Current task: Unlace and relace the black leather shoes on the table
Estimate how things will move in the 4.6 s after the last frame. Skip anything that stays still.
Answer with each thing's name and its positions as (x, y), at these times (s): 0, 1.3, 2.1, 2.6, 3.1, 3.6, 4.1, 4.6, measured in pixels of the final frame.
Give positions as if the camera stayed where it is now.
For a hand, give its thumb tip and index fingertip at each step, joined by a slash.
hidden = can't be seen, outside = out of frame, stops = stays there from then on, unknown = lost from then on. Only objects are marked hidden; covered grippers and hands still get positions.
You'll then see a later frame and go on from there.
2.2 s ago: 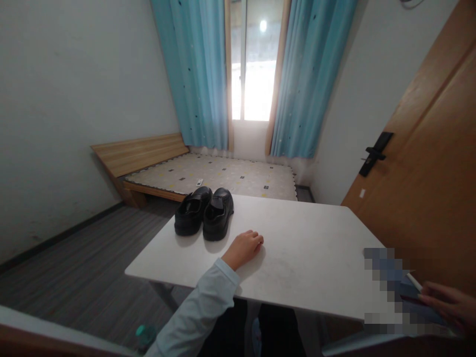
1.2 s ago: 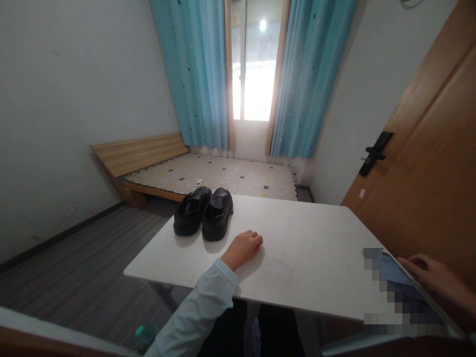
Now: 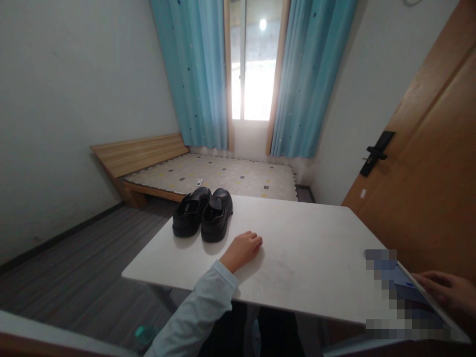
right hand: (414, 274)/(412, 282) (414, 277)/(412, 286) (414, 276)/(411, 285) (417, 273)/(415, 281) (377, 250)/(378, 253) (317, 241)/(318, 245) (289, 240)/(289, 245) (280, 244)/(280, 248)

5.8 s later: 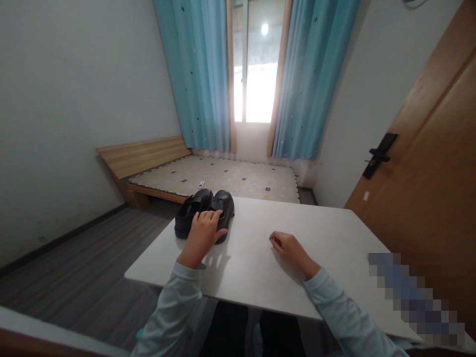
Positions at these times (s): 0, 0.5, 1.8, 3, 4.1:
black leather shoe: (222, 213) (222, 216) (268, 220) (279, 234) (278, 236)
left hand: (223, 228)/(222, 214) (215, 232)/(218, 222) (268, 248)/(271, 243) (285, 251)/(283, 243) (229, 208)/(226, 194)
right hand: (273, 240)/(270, 244) (277, 237)/(274, 240) (290, 225)/(287, 228) (293, 222)/(291, 226) (293, 223)/(291, 225)

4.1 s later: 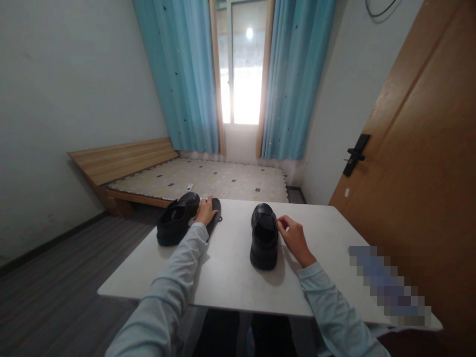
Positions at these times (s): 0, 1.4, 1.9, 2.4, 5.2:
black leather shoe: (264, 236) (272, 243) (264, 246) (255, 250) (265, 240)
dark gray insole: (213, 216) (250, 226) (271, 253) (274, 269) hidden
left hand: (216, 211)/(212, 197) (244, 191)/(250, 185) (259, 213)/(261, 204) (261, 224)/(268, 220) (281, 217)/(287, 215)
right hand: (278, 222)/(276, 225) (265, 227)/(266, 215) unknown

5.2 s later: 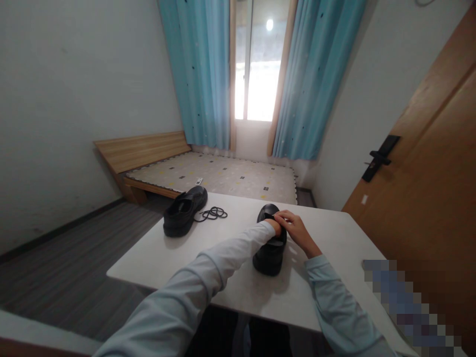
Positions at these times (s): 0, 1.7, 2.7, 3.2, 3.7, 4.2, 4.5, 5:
black shoelace: (213, 213) (213, 213) (213, 213) (213, 213) (213, 213) (213, 213) (206, 214) (227, 213)
left hand: (290, 220)/(297, 218) (288, 246)/(275, 242) (274, 268)/(274, 248) (280, 268)/(273, 250) (281, 269)/(271, 252) (284, 248)/(277, 242) (236, 210)/(232, 205) (244, 223)/(243, 221)

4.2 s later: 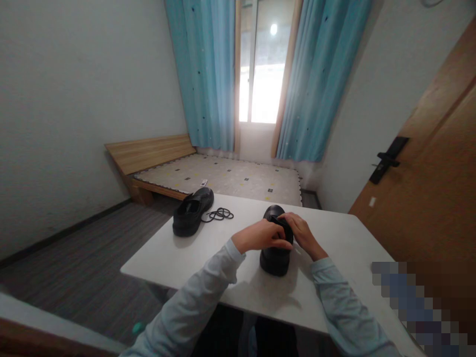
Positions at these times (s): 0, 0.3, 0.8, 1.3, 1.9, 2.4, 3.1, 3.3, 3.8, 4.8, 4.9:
black shoelace: (219, 214) (215, 214) (235, 213) (253, 225) (250, 230) (251, 232) (252, 230) (253, 231) (254, 234) stops
left hand: (292, 248)/(284, 243) (242, 211)/(239, 205) (250, 223)/(249, 222) (258, 227)/(260, 228) (241, 219)/(240, 217) (246, 221)/(245, 219) (259, 216)/(256, 213) (263, 220)/(260, 216) (267, 223)/(262, 221) (261, 218)/(261, 218) (261, 218)/(262, 218)
right hand: (287, 216)/(278, 220) (286, 216)/(278, 219) (286, 216)/(278, 220) (285, 215)/(277, 220) (284, 215)/(278, 219) (291, 213)/(284, 214) (280, 220)/(279, 216) (274, 224)/(272, 217) (269, 229)/(268, 225) (275, 222)/(270, 219) (275, 224)/(269, 221)

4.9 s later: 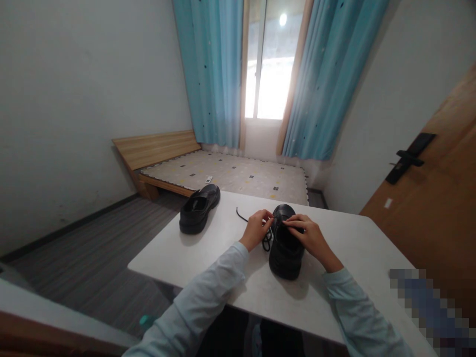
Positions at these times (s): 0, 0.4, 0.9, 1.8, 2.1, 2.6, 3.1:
left hand: (273, 219)/(274, 220) (272, 220)/(274, 220) (274, 220)/(276, 220) (274, 219)/(274, 219) (274, 220)/(276, 219) (276, 219)/(280, 217) (284, 226)/(285, 218)
right hand: (289, 226)/(282, 223) (285, 229)/(282, 228) (285, 225)/(280, 216) (285, 221)/(280, 227) (286, 223)/(281, 213) (285, 224)/(279, 223) (286, 222)/(282, 223)

